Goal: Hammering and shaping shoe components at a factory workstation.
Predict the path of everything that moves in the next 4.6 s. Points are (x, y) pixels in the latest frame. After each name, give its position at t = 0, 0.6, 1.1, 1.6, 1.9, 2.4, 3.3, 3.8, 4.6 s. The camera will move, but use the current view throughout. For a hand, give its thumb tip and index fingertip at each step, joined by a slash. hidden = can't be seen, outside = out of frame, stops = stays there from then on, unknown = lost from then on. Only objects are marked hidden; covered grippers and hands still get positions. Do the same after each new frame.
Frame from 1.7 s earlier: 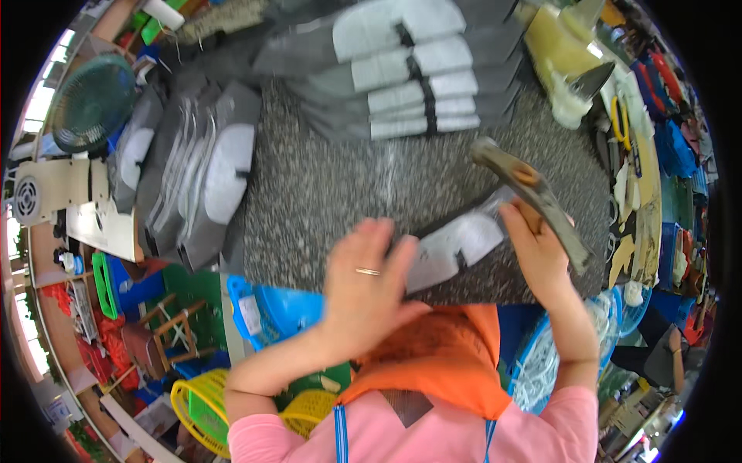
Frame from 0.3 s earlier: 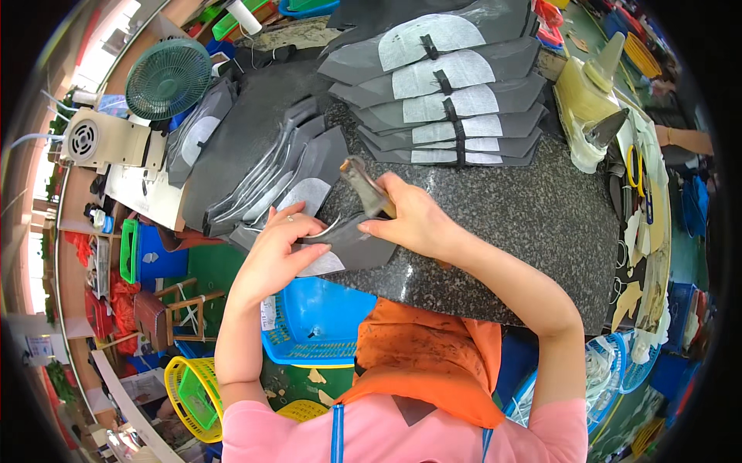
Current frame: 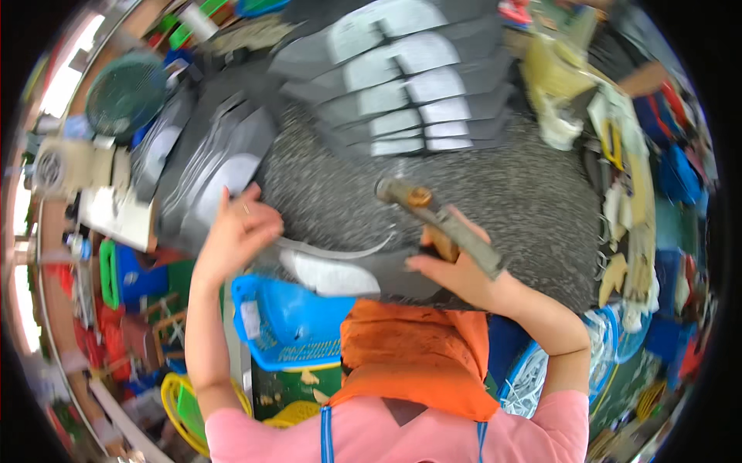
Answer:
hammer with wooden handle: (438, 222) (462, 244) (491, 252) (481, 265) (487, 262) (516, 274) (504, 265) (523, 253) (522, 245)
gray shoe piece with white patch: (336, 273) (393, 293) (415, 292) (415, 300) (430, 303) (435, 282) (442, 284) (462, 263) (482, 243)
left hand: (272, 233)/(276, 226) (418, 274)/(427, 265) (434, 280)/(440, 267) (433, 281)/(434, 277) (450, 295)/(456, 284) (460, 257)/(468, 244) (434, 277)/(445, 266) (462, 245)/(469, 232) (471, 237)/(479, 230)
right hand: (412, 271)/(419, 234) (447, 284)/(457, 251) (471, 285)/(486, 253) (463, 295)/(477, 262) (471, 293)/(482, 259) (516, 286)/(530, 277) (501, 273)/(516, 268) (518, 259)/(529, 255) (524, 247)/(532, 239)

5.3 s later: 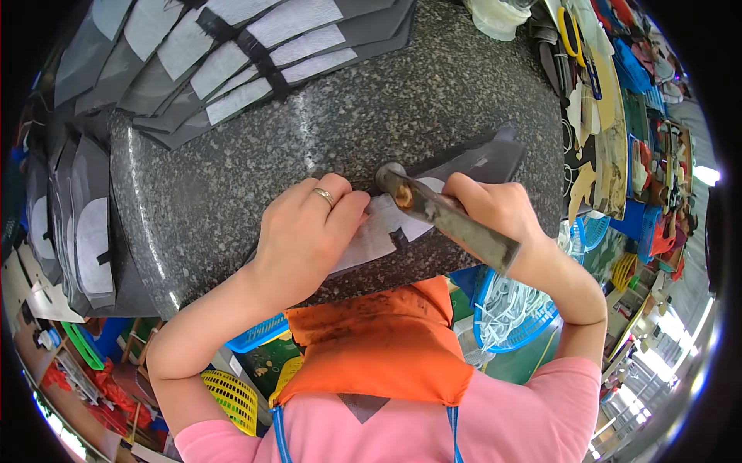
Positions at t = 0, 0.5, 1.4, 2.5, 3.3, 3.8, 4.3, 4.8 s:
hammer with wooden handle: (446, 215) (413, 215) (334, 256) (500, 165) (400, 158) (365, 202) (276, 247) (320, 246)
gray shoe piece with white patch: (388, 223) (328, 249) (291, 280) (393, 213) hidden hidden hidden hidden
gray shoe piece with white patch: (93, 243) (93, 243) (93, 243) (93, 243) (93, 243) (108, 254) (252, 398) (287, 347)
left hand: (353, 218)/(358, 201) (318, 231)/(322, 223) (258, 272)/(259, 258) (337, 228)/(336, 167) (123, 226)/(89, 223) (101, 216)/(87, 216) (252, 274)/(237, 242) (281, 267)/(270, 224)
right hand: (443, 217)/(456, 203) (399, 238)/(413, 220) (336, 264)/(353, 238) (450, 165)/(464, 156) (386, 173)/(396, 150) (366, 208)/(376, 188) (274, 275)/(292, 227) (332, 253)/(348, 223)

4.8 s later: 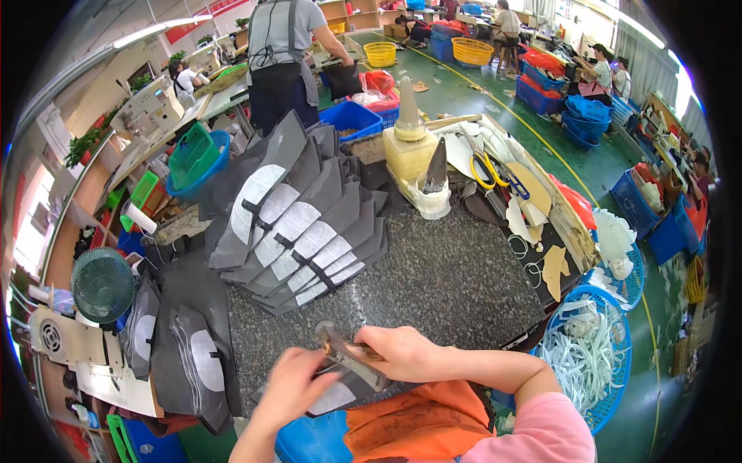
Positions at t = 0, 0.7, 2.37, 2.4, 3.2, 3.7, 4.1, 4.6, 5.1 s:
hammer with wooden handle: (351, 358) (445, 318) (442, 314) (446, 314) (447, 315) (447, 317) (438, 329) (427, 326) (403, 336)
gray shoe piece with white patch: (328, 394) (372, 368) (398, 353) (401, 352) (408, 342) (411, 337) (404, 346) (396, 345) (382, 356)
left hand: (334, 380)/(328, 359) (400, 338)/(399, 323) (398, 332)/(402, 327) (401, 326)/(405, 320) (400, 341)/(401, 333) (399, 339)/(399, 332) (387, 350)/(392, 337) (378, 352)/(379, 343) (360, 370)/(361, 363)
right hand: (358, 360)/(366, 346) (450, 329)/(457, 318) (449, 322)/(454, 313) (451, 319)/(456, 310) (454, 323)/(453, 314) (450, 323)/(454, 314) (439, 323)/(441, 315) (425, 335)/(428, 325) (398, 343)/(410, 331)

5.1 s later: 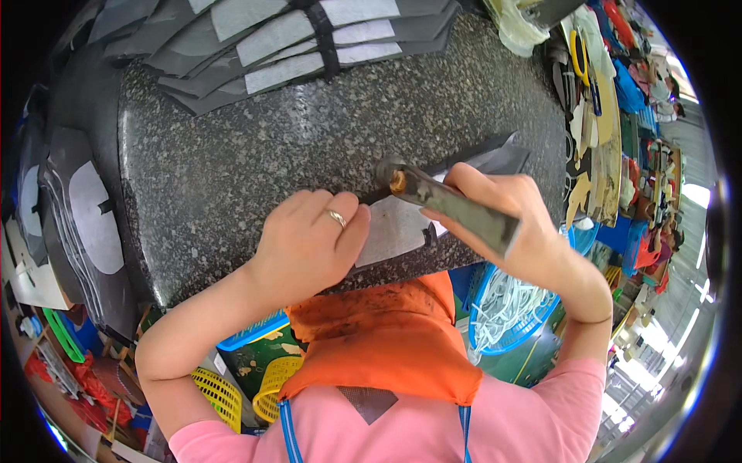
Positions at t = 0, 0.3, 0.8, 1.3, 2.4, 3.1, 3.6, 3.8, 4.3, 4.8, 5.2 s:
hammer with wooden handle: (448, 204) (423, 232) (377, 271) (353, 271) (549, 138) (436, 134) (476, 101) (491, 114) (482, 108) (470, 114) (438, 166)
gray shoe piece with white patch: (403, 225) (401, 223) (399, 218) (388, 218) hidden hidden hidden hidden hidden hidden hidden
gray shoe piece with white patch: (95, 216) (95, 216) (95, 216) (95, 216) (95, 216) (95, 216) (131, 258) (110, 219) stops
gray shoe piece with white patch: hidden hidden hidden hidden hidden hidden (272, 317) (272, 317) (267, 259) (262, 303) (282, 281)
left hand: (348, 228)/(355, 219) (330, 235)/(337, 227) (304, 256)/(304, 247) (280, 266)/(282, 256) (144, 56)/(115, 61) (364, 268)/(350, 247) (95, 228)/(85, 244) (426, 190)/(410, 114) (409, 205)/(400, 170) (396, 230)/(392, 205) (412, 254)/(401, 253)
right hand: (437, 213)/(459, 201) (417, 230)/(438, 213) (390, 256)/(406, 243) (352, 266)/(382, 246) (523, 139)/(519, 135) (415, 167)/(413, 145) (461, 130)/(462, 99) (465, 132)/(463, 100) (466, 140)/(464, 114) (453, 154)/(456, 128) (427, 189)/(434, 178)

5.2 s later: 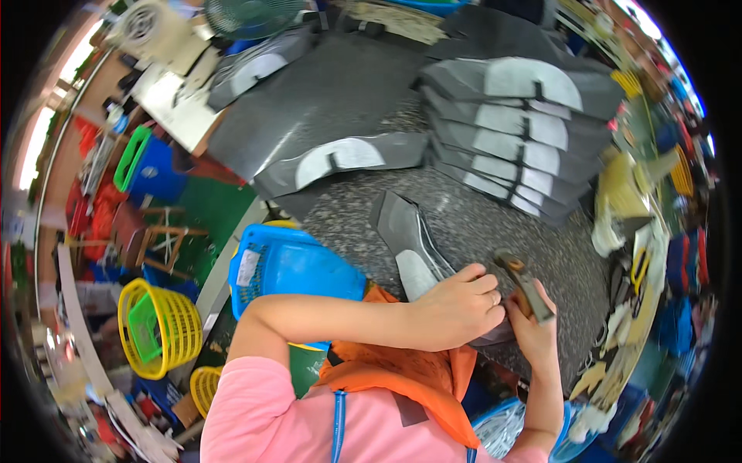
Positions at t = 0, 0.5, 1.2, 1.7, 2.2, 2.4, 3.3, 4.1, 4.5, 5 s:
hammer with wooden handle: (523, 289) (540, 290) (547, 331) (538, 367) (532, 340) (529, 351) (517, 341) (552, 330) stops
gray shoe piece with white patch: (421, 278) (323, 174) (351, 183) stops
gray shoe piece with white patch: hidden (466, 284) (447, 322) (450, 316) (452, 317) (459, 319) (452, 323) (489, 315) (499, 323) (509, 319)
left hand: (484, 324)/(481, 318) (341, 137)/(340, 105) (484, 321)/(482, 299) (470, 313)/(474, 299) (485, 305)/(497, 298) (488, 305)/(501, 298) (467, 308)/(482, 302) (509, 296)/(511, 286) (496, 302)/(508, 301) (503, 300)/(513, 299)
right hand: (509, 300)/(517, 295) (531, 303)/(539, 291) (537, 338)/(551, 325) (534, 375)/(542, 362) (525, 348)/(536, 350) (526, 356)/(538, 358) (517, 349)/(531, 344) (541, 334)/(550, 334) (550, 324)/(561, 323) (541, 330)/(548, 327)

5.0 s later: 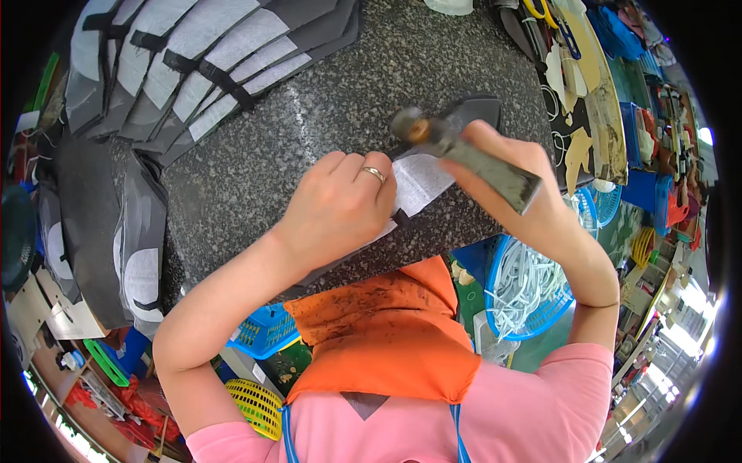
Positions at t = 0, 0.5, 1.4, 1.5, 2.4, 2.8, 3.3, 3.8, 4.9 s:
hammer with wooden handle: (467, 157) (431, 196) (364, 249) (376, 217) (330, 261) (314, 248) (521, 107) (457, 93) (349, 218)
gray shoe piece with white patch: (143, 272) (143, 272) (143, 272) (143, 272) (143, 272) (143, 272) (143, 272) (142, 231) (298, 275)
gray shoe piece with white patch: (400, 197) (381, 202) (303, 236) (297, 241) (293, 255) (305, 270) (281, 259) hidden hidden
left hand: (371, 186)/(381, 174) (345, 200)/(354, 183) (300, 241)/(301, 228) (291, 250)/(293, 235) (266, 261)/(258, 253) (270, 276)/(266, 270) (367, 226)/(361, 163) (148, 217)/(107, 199) (343, 231)/(326, 197)
right hand: (455, 175)/(461, 163) (419, 193)/(449, 178) (361, 235)/(390, 217) (364, 230)/(389, 212) (334, 258)/(349, 234) (311, 255)/(329, 231) (479, 107)/(482, 99) (427, 107)/(433, 94) (365, 233)/(364, 199)

